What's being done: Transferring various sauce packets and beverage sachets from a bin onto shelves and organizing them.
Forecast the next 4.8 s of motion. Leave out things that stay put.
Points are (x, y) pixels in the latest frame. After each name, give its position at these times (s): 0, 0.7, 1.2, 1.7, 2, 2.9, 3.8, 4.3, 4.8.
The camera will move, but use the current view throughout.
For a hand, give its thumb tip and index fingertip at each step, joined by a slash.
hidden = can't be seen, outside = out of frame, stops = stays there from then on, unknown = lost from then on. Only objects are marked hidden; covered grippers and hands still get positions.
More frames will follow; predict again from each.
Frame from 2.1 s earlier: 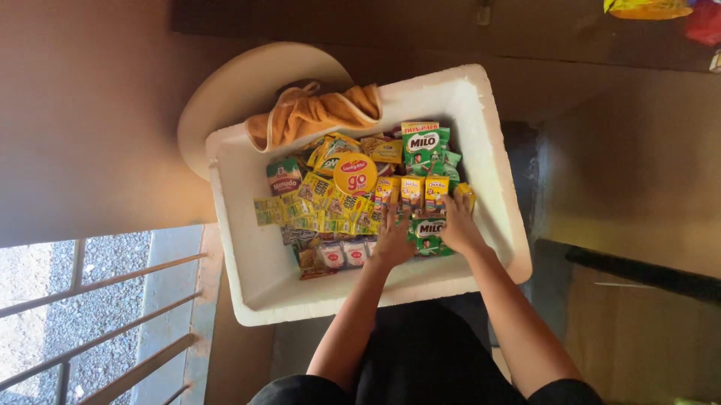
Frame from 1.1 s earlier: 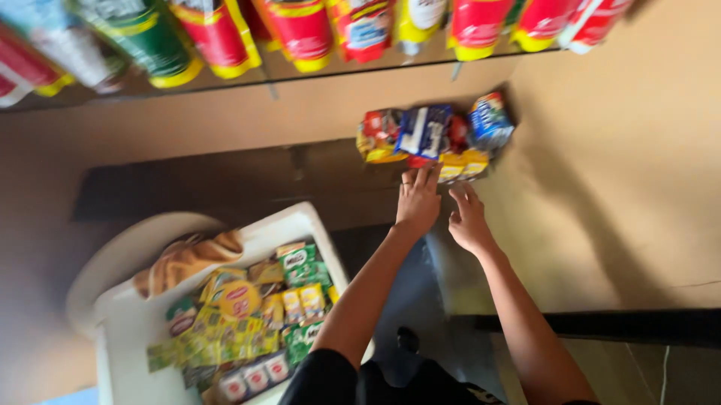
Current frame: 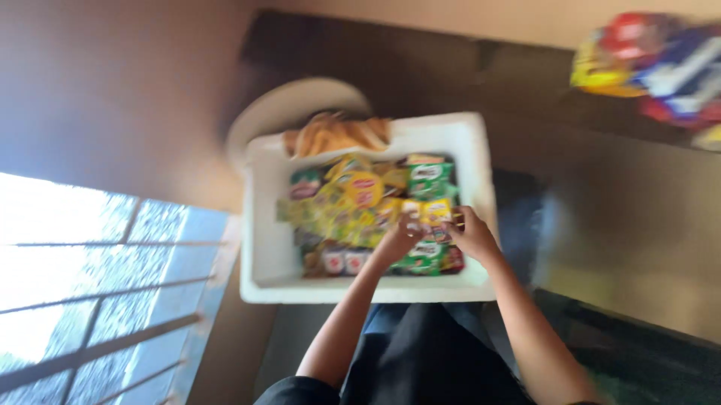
yellow drink carton pack: (428, 213) (397, 219) (428, 225) stops
single yellow drink carton: (709, 138) (709, 138) (709, 138) (709, 138) outside (432, 212) (434, 194) (438, 199) (438, 199)
dark blue sauce packet: (687, 73) (687, 73) (687, 73) (687, 73) (687, 73) (687, 73) (687, 73) (687, 73) (716, 79)
left hand: (423, 232)/(414, 210) (390, 264)/(384, 238) (559, 200)/(571, 163) (633, 193)/(631, 170) (628, 194)/(622, 176) (414, 275)/(407, 255) (438, 222)/(436, 193) (585, 178)/(589, 141) (650, 159)/(643, 132)
right hand: (442, 224)/(451, 212) (403, 242)/(393, 222) (583, 184)/(590, 165) (683, 167)/outside (688, 162)/outside (438, 211)/(446, 190) (444, 231)/(440, 193) (608, 176)/(612, 145) (660, 160)/(692, 117)

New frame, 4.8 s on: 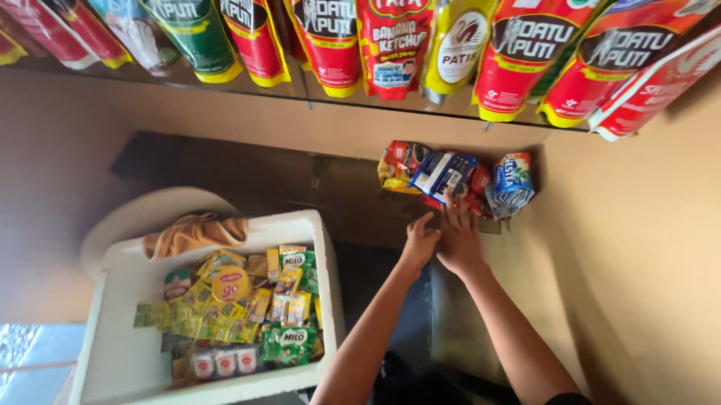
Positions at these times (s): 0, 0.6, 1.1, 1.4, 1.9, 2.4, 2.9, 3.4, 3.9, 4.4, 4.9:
dark blue sauce packet: (444, 178) (432, 194) (397, 237) (399, 253) (393, 266) (398, 274) (395, 268) (335, 288) (278, 257) (283, 261) (283, 261)
left hand: (440, 232)/(434, 212) (405, 195)/(429, 194) (398, 243)/(385, 228) (367, 255)/(370, 258) (363, 266)/(370, 268) (364, 276)/(372, 273) (358, 266)/(367, 263) (309, 298)/(317, 292) (279, 315)/(290, 307) (299, 296)/(308, 286) (438, 233)/(451, 223)
right hand: (438, 233)/(446, 201) (458, 233)/(460, 198) (429, 255)/(421, 253) (429, 257)/(424, 253) (429, 271)/(421, 268) (427, 282)/(424, 278) (434, 275)/(430, 275) (356, 278)/(351, 275) (298, 274)/(293, 265) (301, 304)/(289, 275) (467, 250)/(471, 220)

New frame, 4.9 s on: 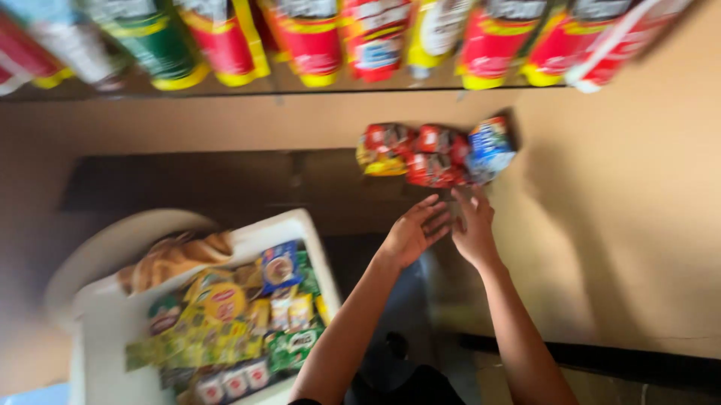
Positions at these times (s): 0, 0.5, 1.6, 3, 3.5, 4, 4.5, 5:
Nestea sachet strip: (490, 149) (486, 146) (425, 218) (141, 311) (174, 316) (150, 290) (182, 267) (245, 269)
left hand: (428, 209)/(437, 197) (444, 207)/(447, 196) (381, 216)/(401, 207) (241, 345)/(245, 327) (154, 303)/(164, 291) (152, 238)/(153, 232) (89, 244)/(56, 229) (214, 320)/(235, 307)
right hand: (458, 219)/(455, 189) (452, 185)/(460, 160) (426, 245)/(442, 191) (117, 260)/(48, 255) (273, 274)/(273, 247) (209, 300)/(216, 254) (264, 259)/(276, 245) (270, 247)/(275, 231)

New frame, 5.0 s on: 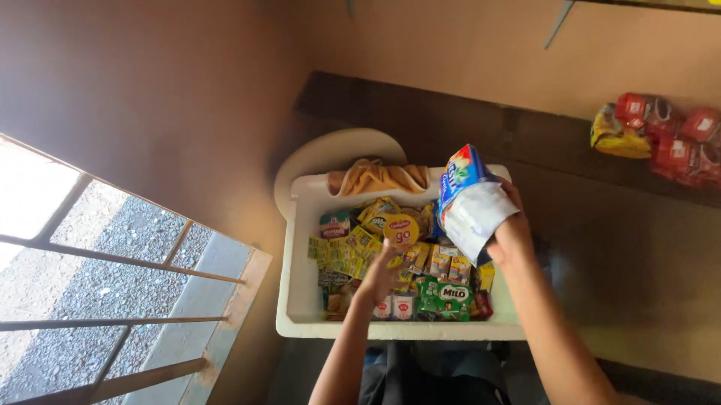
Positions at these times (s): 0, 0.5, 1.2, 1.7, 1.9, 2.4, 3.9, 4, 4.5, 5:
Nestea sachet strip: (471, 205) (419, 240) (369, 275) (364, 272) (364, 272) (364, 272) (367, 281) (364, 282) (353, 282) (363, 284)
red coffee sachet bundle: (685, 159) (685, 159) (685, 159) (685, 159) (685, 159) (632, 183) (409, 259) (401, 261) (357, 249) (386, 252)
left hand: (384, 242)/(392, 238) (382, 244)/(400, 247) (371, 277)/(352, 250) (549, 223)/(565, 204) (619, 210)/(632, 187) (607, 184)/(600, 188) (370, 290)/(386, 272) (362, 291)/(376, 281) (353, 309)/(351, 296) (460, 237)/(453, 215)
right hand: (487, 193)/(491, 179) (453, 241)/(459, 224) (410, 297)/(405, 282) (551, 240)/(555, 210) (623, 234)/(650, 197) (651, 231)/(677, 207) (421, 264)/(428, 258) (414, 265)/(418, 259) (380, 279)/(365, 259) (473, 236)/(461, 208)

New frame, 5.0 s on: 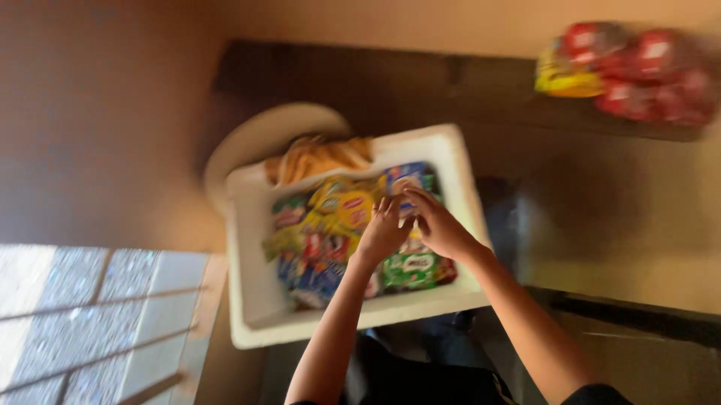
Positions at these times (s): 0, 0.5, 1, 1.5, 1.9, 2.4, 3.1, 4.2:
red coffee sachet bundle: (629, 101) (629, 101) (635, 112) (542, 162) (414, 219) (308, 272) (307, 284) (307, 284)
red coffee sachet bundle: (693, 88) (693, 88) (693, 88) (693, 88) (693, 88) (693, 88) (693, 88) (611, 145)
left hand: (411, 219)/(401, 196) (577, 157)/(576, 142) (558, 141)/(558, 139) (509, 166)/(514, 161) (405, 237)/(391, 222) (352, 294)/(337, 280) (499, 200)/(512, 170) (581, 139)/(588, 139)
right hand: (421, 220)/(404, 192) (603, 161)/(614, 131) (609, 173)/(617, 127) (558, 170)/(563, 149) (423, 218)/(425, 206) (342, 256)/(333, 252) (503, 199)/(520, 157) (614, 214)/(604, 165)

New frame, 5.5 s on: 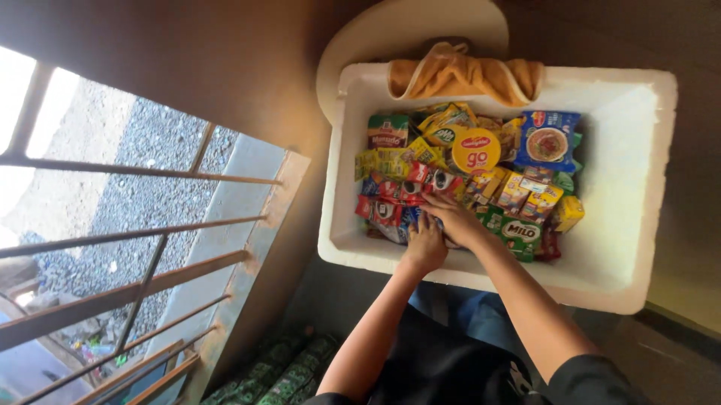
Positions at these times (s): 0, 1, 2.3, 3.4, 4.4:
red coffee sachet bundle: outside outside (543, 191) hidden hidden
left hand: (445, 240)/(433, 217) outside (483, 211)/(484, 196) (482, 207)/(468, 168) outside
right hand: (440, 221)/(421, 204) outside (539, 194)/(550, 172) (487, 207)/(482, 172) outside

